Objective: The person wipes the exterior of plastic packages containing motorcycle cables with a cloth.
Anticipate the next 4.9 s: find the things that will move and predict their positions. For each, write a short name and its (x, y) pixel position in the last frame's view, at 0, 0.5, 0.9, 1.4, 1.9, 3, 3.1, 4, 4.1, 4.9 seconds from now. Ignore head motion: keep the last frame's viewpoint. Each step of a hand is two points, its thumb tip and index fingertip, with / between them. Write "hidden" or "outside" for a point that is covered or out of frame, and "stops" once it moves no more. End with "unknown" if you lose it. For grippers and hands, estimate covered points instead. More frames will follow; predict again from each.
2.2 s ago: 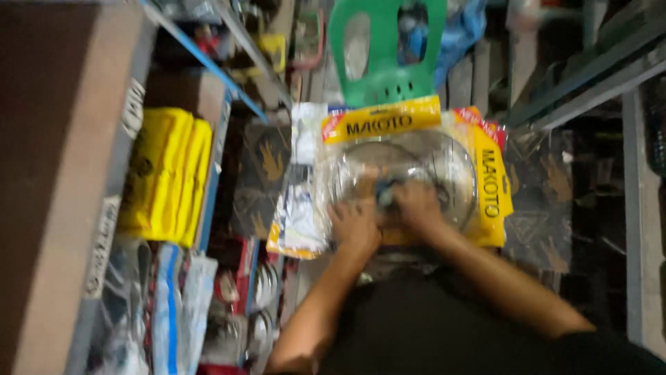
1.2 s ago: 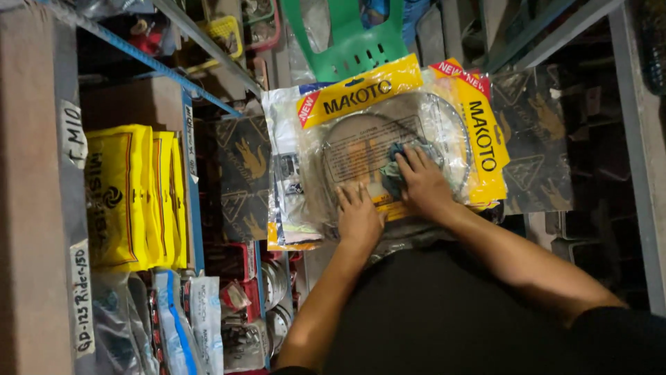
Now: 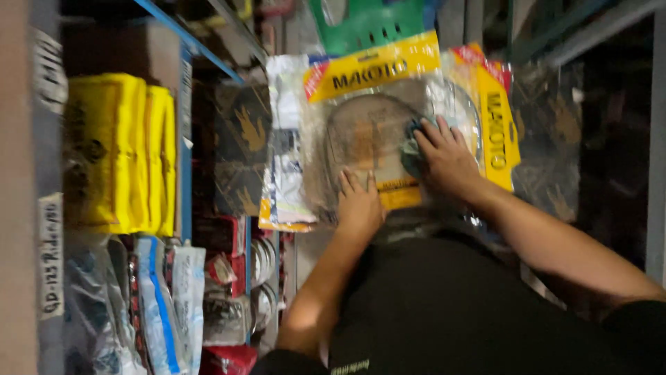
blue cloth rag: (419, 149) (393, 176) (417, 151) (423, 151) (402, 178) (423, 182) (425, 165) (427, 153) (416, 145) (403, 150)
right hand: (429, 163)/(415, 133) (398, 204)/(381, 172) (424, 172)/(415, 131) (428, 170)/(419, 137) (420, 204)/(390, 184) (424, 197)/(411, 187) (430, 174)/(416, 162) (427, 167)/(417, 156) (413, 160)/(406, 142) (408, 157)/(391, 138)

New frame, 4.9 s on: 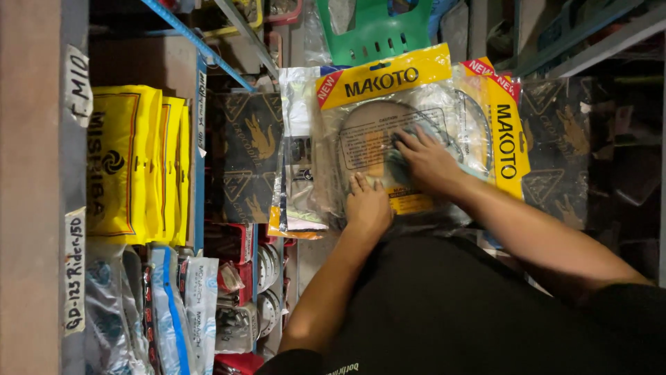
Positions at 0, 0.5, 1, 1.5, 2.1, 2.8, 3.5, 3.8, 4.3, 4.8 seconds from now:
blue cloth rag: (407, 155) (399, 182) (412, 143) (417, 190) (390, 176) (388, 175) (420, 167) (403, 195) (394, 173) (399, 179)
left hand: (392, 211)/(374, 180) (390, 211)/(374, 181) (391, 211)/(373, 179) (389, 213)/(375, 181) (383, 209)/(371, 190) (382, 203)/(372, 186) (392, 204)/(380, 174) (383, 204)/(383, 177) (393, 204)/(384, 189) (390, 210)/(380, 174)
right hand: (412, 163)/(396, 144) (406, 203)/(383, 180) (416, 155)/(403, 129) (427, 204)/(407, 189) (393, 194)/(379, 181) (397, 187)/(380, 166) (418, 186)/(413, 152) (412, 213)/(397, 183) (398, 182)/(386, 158) (408, 196)/(390, 175)

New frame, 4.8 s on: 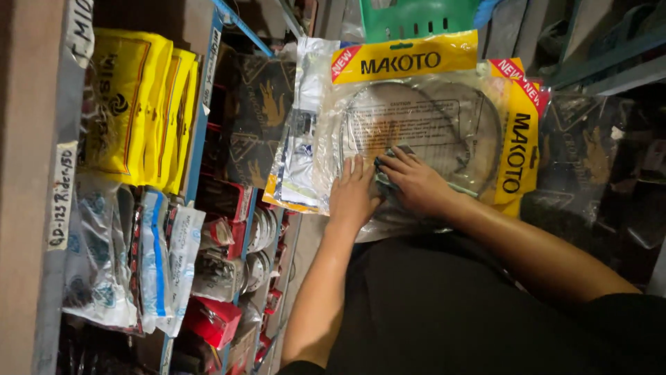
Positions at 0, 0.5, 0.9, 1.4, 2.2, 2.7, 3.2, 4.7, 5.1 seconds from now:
blue cloth rag: (390, 172) (393, 172) (436, 119) (376, 183) (349, 139) (424, 87) (416, 141) (396, 189) (407, 173)
left hand: (378, 202)/(372, 165) (380, 201)/(373, 166) (383, 199)/(371, 164) (380, 210)/(351, 161) (378, 203)/(357, 172) (384, 206)/(367, 165) stops
right hand: (398, 190)/(381, 167) (396, 190)/(382, 167) (431, 132)/(436, 100) (380, 210)/(370, 178) (342, 163)/(333, 135) (415, 104)/(414, 69) (409, 151)/(405, 130) (395, 213)/(386, 190) (409, 186)/(398, 170)

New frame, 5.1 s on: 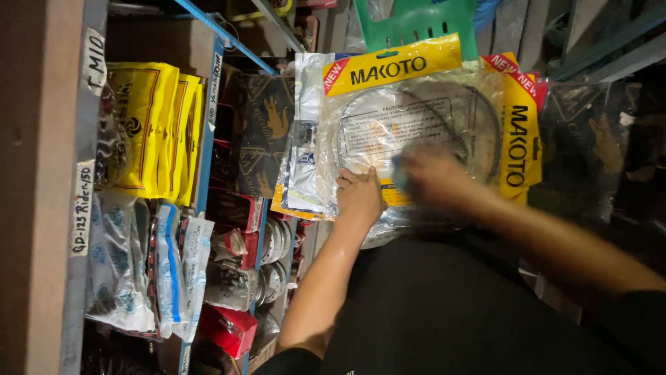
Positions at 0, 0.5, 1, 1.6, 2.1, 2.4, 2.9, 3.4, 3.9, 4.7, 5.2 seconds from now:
blue cloth rag: (408, 175) (392, 188) (408, 120) (430, 124) (425, 149) (416, 130) (428, 68) (364, 140) (414, 125) (415, 174) (422, 158)
left hand: (383, 203)/(369, 168) (385, 207)/(370, 168) (389, 207)/(372, 169) (389, 204)/(371, 164) (391, 203)/(373, 165) (388, 205)/(371, 167) (385, 197)/(373, 159) (388, 197)/(372, 168) (388, 196)/(370, 158) stops
right hand: (410, 188)/(399, 172) (387, 205)/(381, 183) (396, 138)/(395, 110) (424, 139)/(423, 114) (424, 163)/(423, 155) (412, 147)/(406, 129) (415, 91)/(438, 48) (360, 143)/(354, 121) (412, 127)/(408, 108) (421, 178)/(412, 161) (427, 162)/(423, 144)

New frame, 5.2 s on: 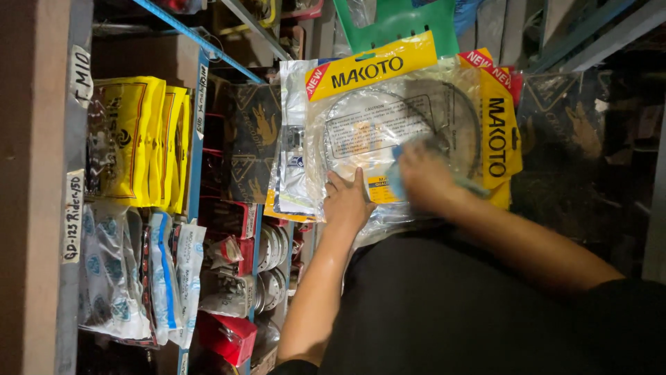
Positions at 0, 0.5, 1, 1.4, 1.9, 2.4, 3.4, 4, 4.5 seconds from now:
blue cloth rag: (405, 171) (412, 142) (397, 150) (363, 167) (406, 159) (408, 151) (407, 138) (359, 153) (374, 145)
right hand: (411, 174)/(405, 157) (417, 147)/(411, 128) (390, 157)/(387, 134) (364, 176)/(356, 151) (403, 183)/(409, 141) (404, 154)/(416, 129) (417, 151)/(411, 146) (372, 159)/(355, 157) (379, 161)/(373, 145)

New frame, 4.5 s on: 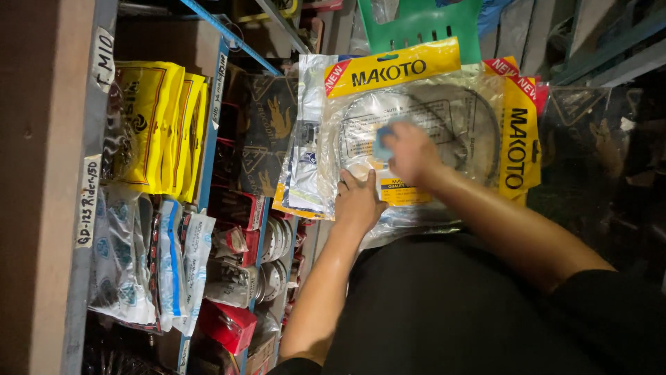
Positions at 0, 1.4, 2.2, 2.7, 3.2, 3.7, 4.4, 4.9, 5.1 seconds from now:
blue cloth rag: (386, 144) (404, 175) (427, 167) (402, 187) (422, 138) (400, 148) (401, 118) (382, 169) (381, 166)
right hand: (391, 160)/(385, 144) (421, 179)/(403, 169) (437, 177)/(432, 174) (413, 197)/(404, 187) (434, 151)/(430, 140) (411, 152)/(403, 151) (406, 131)/(401, 119) (391, 180)/(380, 167) (391, 179)/(380, 166)

